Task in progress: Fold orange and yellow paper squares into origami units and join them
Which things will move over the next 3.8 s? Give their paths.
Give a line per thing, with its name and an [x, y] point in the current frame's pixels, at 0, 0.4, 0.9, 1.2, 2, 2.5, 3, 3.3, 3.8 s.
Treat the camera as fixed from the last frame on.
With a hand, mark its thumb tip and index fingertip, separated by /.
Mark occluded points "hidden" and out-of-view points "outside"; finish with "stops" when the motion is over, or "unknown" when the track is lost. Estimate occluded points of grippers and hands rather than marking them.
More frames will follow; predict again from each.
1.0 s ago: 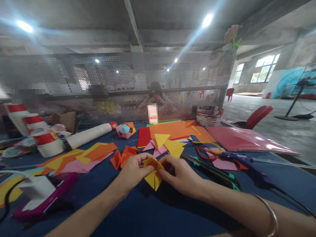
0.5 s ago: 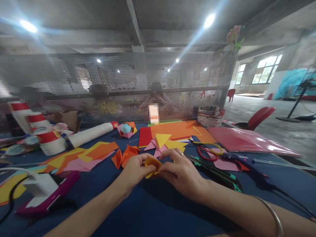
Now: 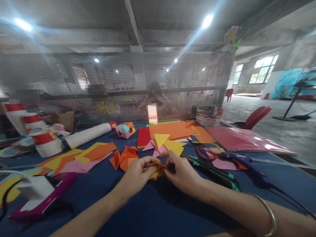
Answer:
folded yellow origami unit: [157, 169] [155, 169] [157, 166] [159, 167] [159, 164] [160, 161] [159, 158] [158, 158] [133, 146]
left hand: [161, 164]/[162, 163] [160, 164]/[160, 164] [162, 166]/[160, 170] [159, 168]/[163, 174] [159, 169]/[156, 169] [159, 169]/[155, 167] [156, 166]/[153, 162] [151, 161]/[147, 157] [124, 151]/[121, 147]
right hand: [165, 169]/[160, 158] [164, 172]/[159, 167] [164, 167]/[163, 170] [164, 166]/[161, 169] [164, 165]/[161, 169] [167, 161]/[163, 163] [167, 161]/[162, 162] [166, 161]/[162, 161] [167, 164]/[160, 160]

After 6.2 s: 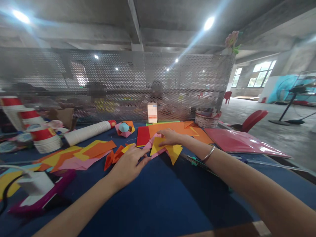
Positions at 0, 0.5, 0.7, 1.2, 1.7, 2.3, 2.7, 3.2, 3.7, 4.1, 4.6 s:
yellow paper triangle: [157, 145] [158, 157] [160, 170] [163, 174] [163, 176] [162, 174] [161, 172] [160, 168] [161, 167] [160, 166] [160, 162]
yellow paper triangle: [174, 153] [170, 149] [173, 145] [173, 145] [173, 149] [171, 149] [173, 146] stops
left hand: [151, 159]/[151, 151] [151, 154]/[151, 149] [154, 162]/[154, 162] [156, 165]/[156, 161] [152, 164]/[153, 169] [151, 165]/[154, 169] [152, 161]/[154, 165] [153, 157]/[155, 156] [153, 159]/[155, 155] [151, 158]/[152, 163] [150, 159]/[151, 163]
right hand: [158, 140]/[157, 136] [157, 151]/[155, 144] [164, 165]/[156, 152] [167, 169]/[158, 155] [171, 150]/[169, 143] [161, 152]/[163, 150] [168, 168]/[163, 173] [163, 167]/[168, 171] [163, 167]/[168, 170] [162, 167]/[167, 170] [160, 169]/[163, 166]

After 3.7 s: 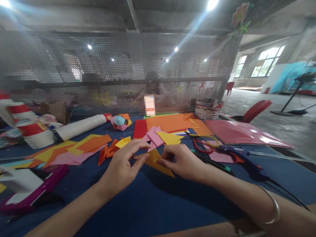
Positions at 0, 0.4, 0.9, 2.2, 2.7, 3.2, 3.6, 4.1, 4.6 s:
yellow paper triangle: [156, 162] [155, 161] [154, 156] [158, 151] [156, 145] [156, 153] [147, 160] [147, 166] [148, 167]
left hand: [148, 153]/[151, 149] [145, 152]/[146, 157] [144, 153]/[145, 157] [144, 156]/[150, 158] [143, 154]/[147, 158] [147, 161]/[143, 171] [149, 145]/[151, 138] [157, 162]/[160, 161] [157, 163]/[161, 163]
right hand: [160, 161]/[165, 164] [158, 161]/[163, 163] [155, 163]/[159, 160] [167, 154]/[157, 142] [164, 152]/[164, 154] [161, 150]/[172, 153] [157, 159]/[165, 161] [157, 159]/[164, 162] [157, 158]/[164, 160]

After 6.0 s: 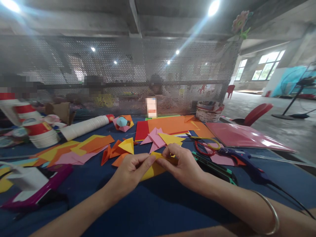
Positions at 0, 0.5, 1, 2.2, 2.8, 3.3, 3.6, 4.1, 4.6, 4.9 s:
yellow paper triangle: [154, 169] [155, 169] [154, 172] [152, 178] [156, 175] [160, 165] [160, 169] [160, 171] [158, 178] [156, 193]
left hand: [155, 157]/[149, 172] [155, 157]/[149, 171] [156, 158]/[157, 159] [154, 158]/[148, 171] [161, 162]/[155, 171] [163, 169]/[157, 172] [162, 177]/[156, 178] [159, 183]/[146, 196] [145, 204]/[125, 220] [160, 183]/[158, 187]
right hand: [158, 158]/[165, 161] [159, 157]/[163, 163] [157, 158]/[161, 164] [155, 164]/[159, 169] [159, 159]/[163, 166] [163, 155]/[166, 160] [162, 157]/[164, 160] [162, 158]/[165, 161] [160, 164]/[165, 166] [162, 172]/[163, 173]

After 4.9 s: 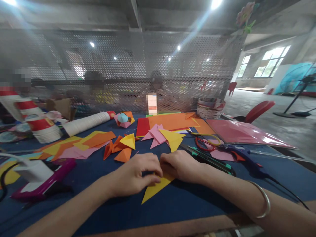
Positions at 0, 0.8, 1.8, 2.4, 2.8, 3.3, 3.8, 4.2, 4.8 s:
yellow paper triangle: [157, 186] [162, 180] [148, 160] [148, 158] [148, 156] [147, 154] [148, 156] [149, 171] [149, 177]
left hand: [161, 176]/[160, 180] [158, 176]/[162, 179] [148, 148]/[146, 152] [147, 147]/[144, 152] [146, 145]/[143, 151] [145, 144]/[141, 149] [146, 145]/[142, 150] [154, 156]/[151, 163] [156, 159]/[147, 167]
right hand: [163, 166]/[164, 167] [163, 164]/[165, 166] [158, 154]/[163, 157] [161, 148]/[164, 152] [162, 146]/[166, 151] [163, 145]/[163, 150] [170, 134]/[164, 144] [155, 161]/[159, 164] [156, 159]/[158, 164]

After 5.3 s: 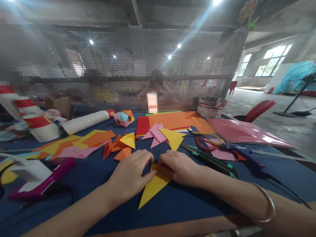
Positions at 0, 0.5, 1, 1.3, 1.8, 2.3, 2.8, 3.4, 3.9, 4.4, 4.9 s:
yellow paper triangle: [155, 183] [156, 188] [155, 180] [159, 178] [162, 176] [163, 176] [163, 176] [158, 180] stops
left hand: [153, 168]/[152, 168] [158, 187]/[163, 196] [149, 190]/[163, 197] [148, 190]/[166, 194] [144, 189]/[164, 194] [147, 189]/[164, 194] [146, 188]/[164, 193] [152, 187]/[176, 185] [145, 187]/[171, 193] [128, 207]/[150, 210] [130, 200]/[158, 198]
right hand: [162, 168]/[161, 169] [163, 169]/[162, 170] [164, 183]/[166, 182] [168, 181]/[171, 179] [177, 173]/[181, 173] [183, 168]/[188, 168] [175, 161]/[180, 163] [166, 181]/[171, 176] [166, 182]/[172, 175] stops

